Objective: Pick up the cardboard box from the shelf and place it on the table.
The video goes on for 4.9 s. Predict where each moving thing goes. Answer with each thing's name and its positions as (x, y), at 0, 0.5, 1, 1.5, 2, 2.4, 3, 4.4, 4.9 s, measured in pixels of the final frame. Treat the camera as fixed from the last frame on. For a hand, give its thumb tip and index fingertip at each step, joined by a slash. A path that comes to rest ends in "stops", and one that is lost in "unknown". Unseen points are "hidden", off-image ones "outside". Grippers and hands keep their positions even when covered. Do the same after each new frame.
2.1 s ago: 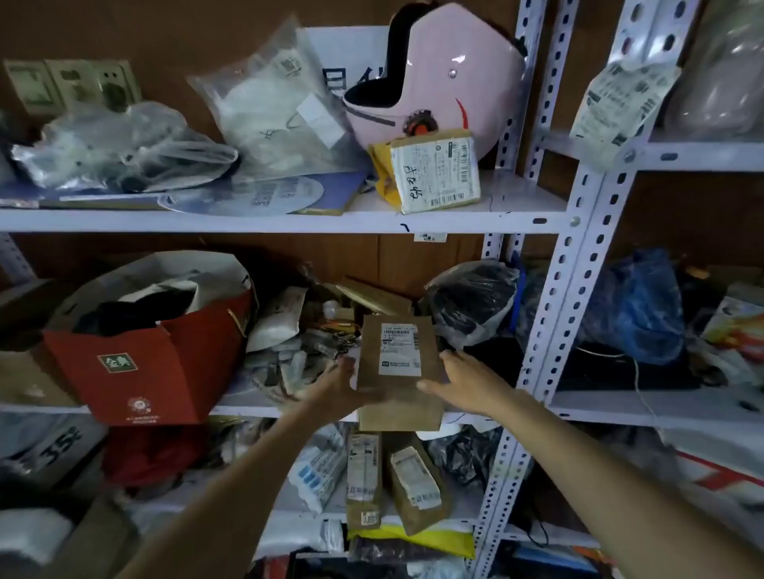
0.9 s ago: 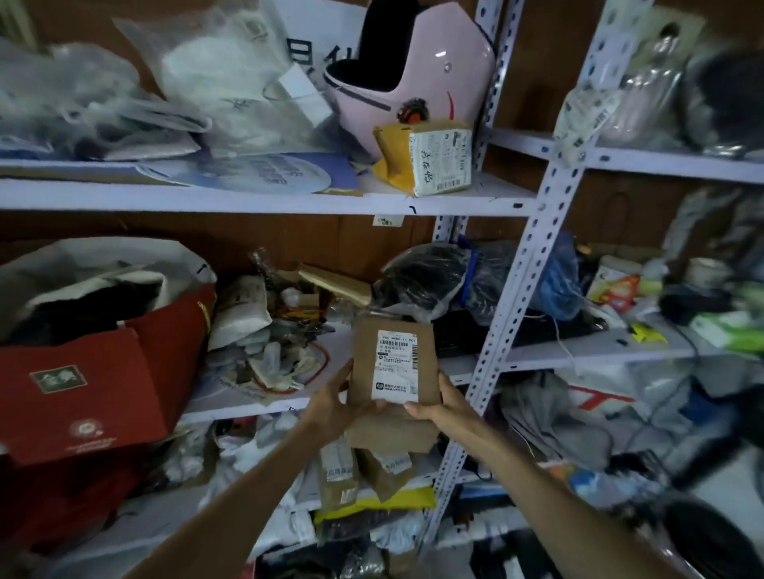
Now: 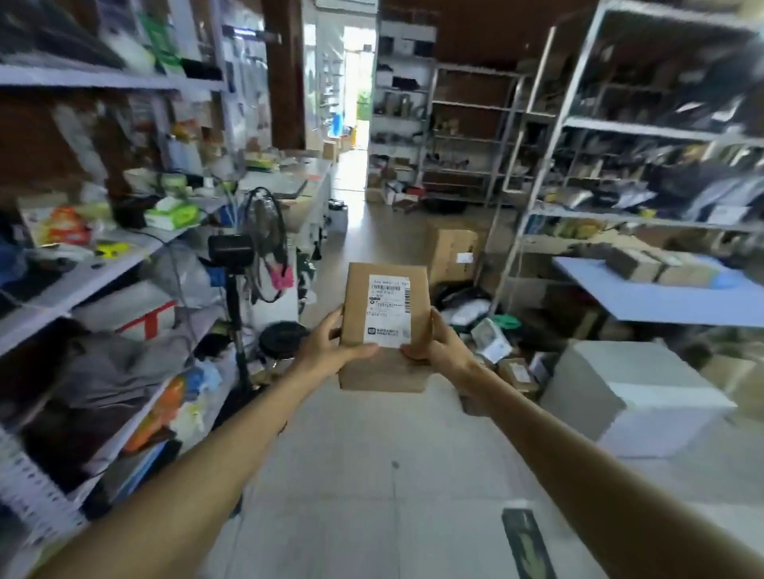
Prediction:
cardboard box with shipping label: (386, 322) (676, 377) (716, 415) (761, 379) outside outside outside outside outside
left hand: (381, 350)/(352, 302) (655, 395)/(634, 339) (678, 417)/(684, 374) (729, 386)/(725, 351) outside/(762, 328) outside outside outside outside/(744, 274)
right hand: (399, 352)/(413, 318) (685, 419)/(718, 391) (711, 452)/(757, 430) (756, 394)/outside outside outside outside outside outside

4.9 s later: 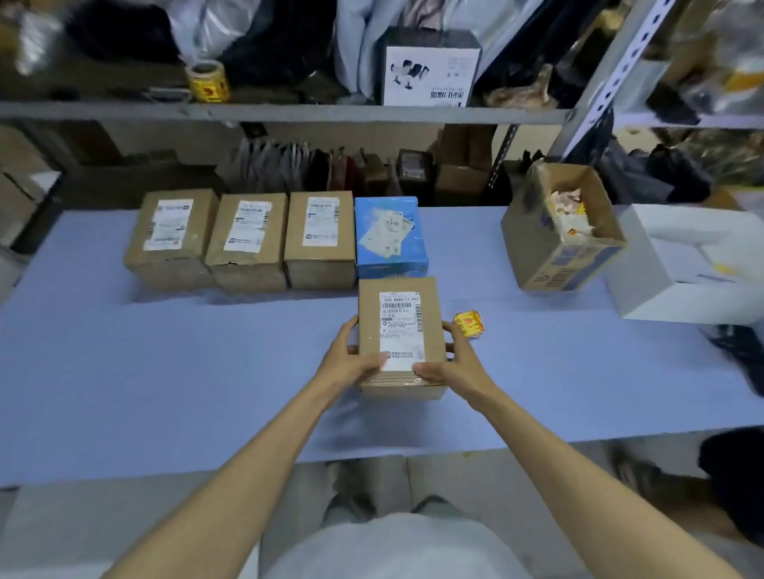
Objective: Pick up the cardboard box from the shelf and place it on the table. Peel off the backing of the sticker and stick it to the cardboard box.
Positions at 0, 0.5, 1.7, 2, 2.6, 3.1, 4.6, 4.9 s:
yellow fragile sticker: (469, 324) (469, 324) (469, 324) (465, 322) (480, 309) (410, 301) (424, 297) (419, 299)
left hand: (386, 361)/(364, 320) (383, 349)/(359, 309) (378, 323)/(356, 294) (378, 322)/(355, 294) (379, 325)/(357, 295) (401, 298)/(401, 300) (407, 308)/(412, 308) (407, 305)/(412, 305)
right hand: (413, 370)/(432, 325) (410, 346)/(427, 314) (452, 314)/(452, 314) (465, 319)/(485, 317) (475, 306)/(477, 315) (408, 294)/(416, 291) (424, 290)/(433, 281) (421, 290)/(430, 279)

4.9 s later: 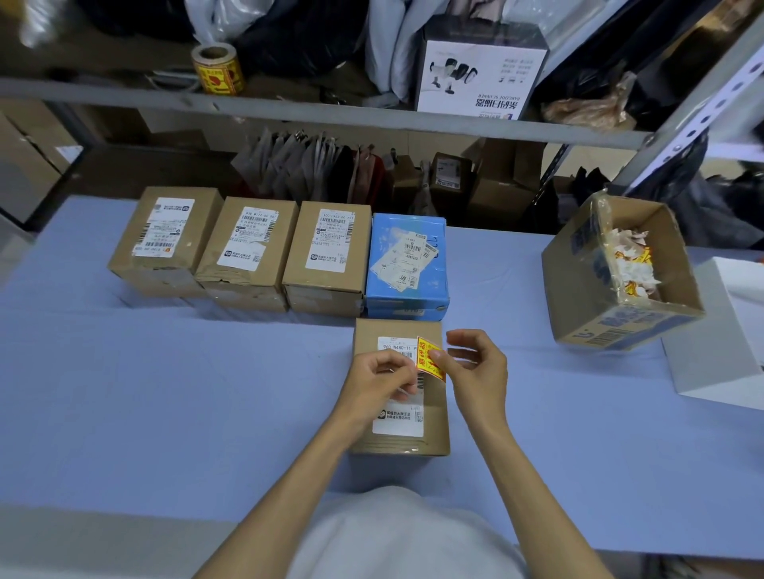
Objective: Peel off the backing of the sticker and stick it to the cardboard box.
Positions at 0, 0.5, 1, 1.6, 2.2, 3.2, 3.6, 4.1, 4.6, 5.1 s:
yellow fragile sticker: (430, 358) (417, 366) (420, 362) (440, 353) (425, 355) (422, 340) (421, 345) (419, 365) (407, 401) (402, 413)
white sticker backing paper: hidden hidden (407, 359) (391, 366) (379, 368) (380, 356) hidden hidden hidden hidden
left hand: (413, 368)/(420, 370) (410, 358)/(416, 360) (403, 361)/(402, 368) (376, 349)/(373, 358) (369, 337)/(379, 356) (407, 342)/(407, 344) (400, 345)/(402, 344) (402, 357)/(400, 359) (394, 398)/(378, 387) (388, 409)/(374, 403)
right hand: (433, 350)/(446, 336) (429, 358)/(421, 350) (438, 355)/(439, 344) (461, 348)/(465, 339) (450, 348)/(453, 338) (452, 342)/(448, 335) (436, 347)/(434, 347) (430, 365)/(430, 364) (416, 401)/(448, 377) (409, 412)/(435, 390)

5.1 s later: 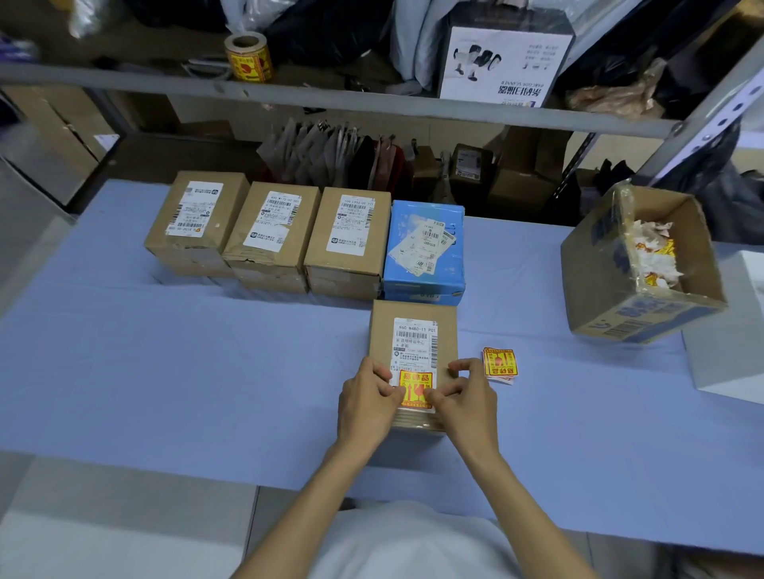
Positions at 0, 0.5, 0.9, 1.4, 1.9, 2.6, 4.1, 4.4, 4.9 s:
white sticker backing paper: hidden hidden hidden hidden hidden hidden (468, 308) (515, 304) (588, 274)
left hand: (402, 385)/(388, 378) (404, 383)/(388, 373) (408, 366)/(382, 362) (410, 395)/(387, 368) (399, 395)/(389, 367) (373, 355)/(363, 350) (470, 307)/(468, 307) (513, 301)/(515, 300) (588, 283)/(592, 278)
right hand: (422, 389)/(448, 369) (421, 385)/(442, 375) (420, 372)/(450, 374) (410, 388)/(441, 374) (425, 390)/(439, 376) (422, 381)/(454, 362) (466, 313)/(466, 310) (517, 310)/(520, 301) (590, 272)/(595, 270)

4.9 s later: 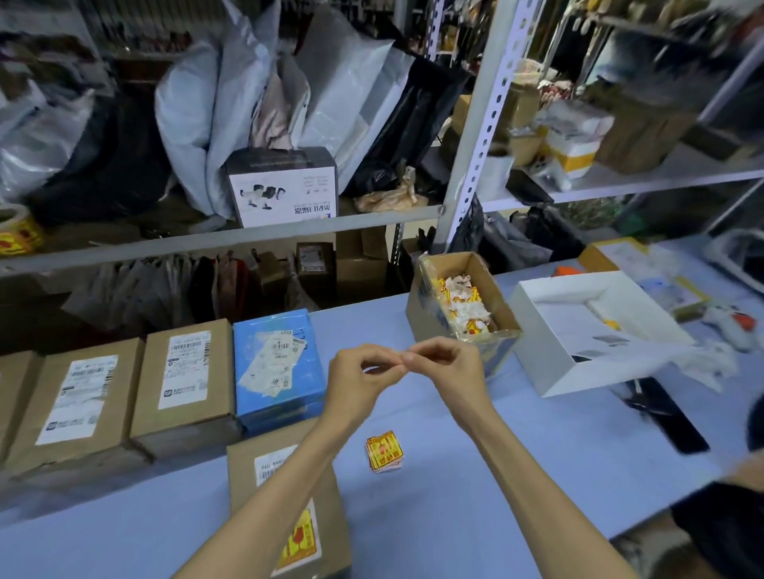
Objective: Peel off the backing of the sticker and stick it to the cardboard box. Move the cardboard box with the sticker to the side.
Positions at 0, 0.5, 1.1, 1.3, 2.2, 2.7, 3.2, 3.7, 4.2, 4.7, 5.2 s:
cardboard box with shipping label: (286, 506) (286, 506) (286, 506) (286, 511) (307, 451) (365, 363) (365, 333) (366, 339) stops
blue package: (277, 367) (277, 367) (277, 367) (277, 367) (277, 367) (277, 367) (277, 367) (277, 367) (277, 361) (289, 447) (292, 501)
yellow fragile sticker: (297, 538) (297, 538) (297, 538) (293, 537) (314, 483) (370, 373) (374, 345) stops
left hand: (406, 367)/(407, 362) (446, 307)/(442, 295) (311, 440)/(324, 417) (287, 468)/(247, 447) (289, 488)/(253, 448) (348, 380)/(324, 352) (352, 358)/(339, 332) (326, 354)/(310, 335) (266, 381)/(241, 349) (266, 476)/(242, 430) (276, 513)/(240, 489)
right hand: (404, 358)/(408, 353) (469, 283)/(465, 281) (330, 446)/(338, 432) (313, 474)/(325, 463) (325, 460)/(341, 425) (382, 367)/(389, 349) (387, 339)/(388, 325) (389, 344)/(393, 325) (296, 385)/(315, 355) (301, 472)/(329, 424) (298, 521)/(326, 437)

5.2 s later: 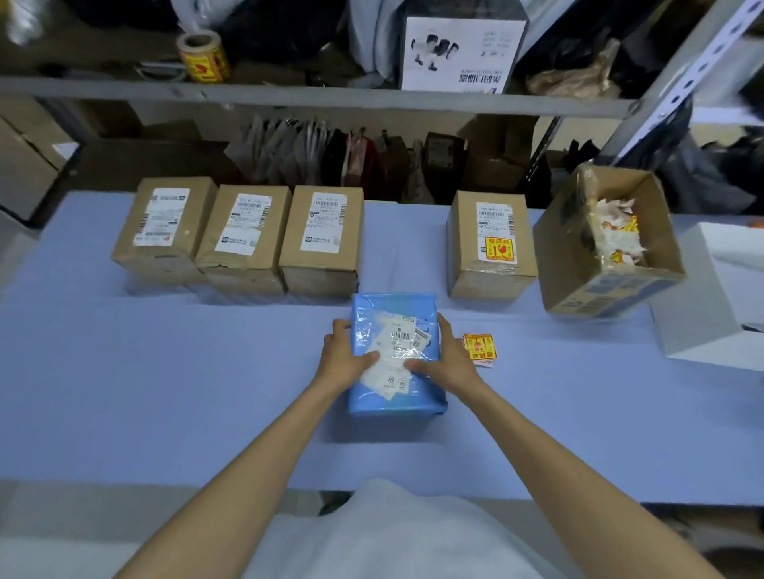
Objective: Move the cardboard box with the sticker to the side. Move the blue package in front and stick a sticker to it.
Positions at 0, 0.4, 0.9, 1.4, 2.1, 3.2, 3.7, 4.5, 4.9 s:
yellow fragile sticker: (480, 347) (480, 347) (480, 347) (473, 348) (455, 325) (409, 339) (400, 341) (410, 326) (405, 328)
left hand: (384, 357)/(357, 330) (375, 363)/(356, 327) (371, 345)/(353, 328) (370, 344)/(354, 330) (385, 335)/(382, 310) (391, 343)/(395, 344) (392, 337)/(397, 339) (372, 330)/(376, 336) (365, 318)/(375, 337)
right hand: (400, 369)/(434, 314) (407, 375)/(439, 314) (427, 350)/(443, 317) (472, 350)/(492, 348) (452, 324)/(457, 330) (413, 333)/(430, 318) (404, 333)/(397, 333) (434, 325)/(428, 327) (429, 327)/(424, 330)

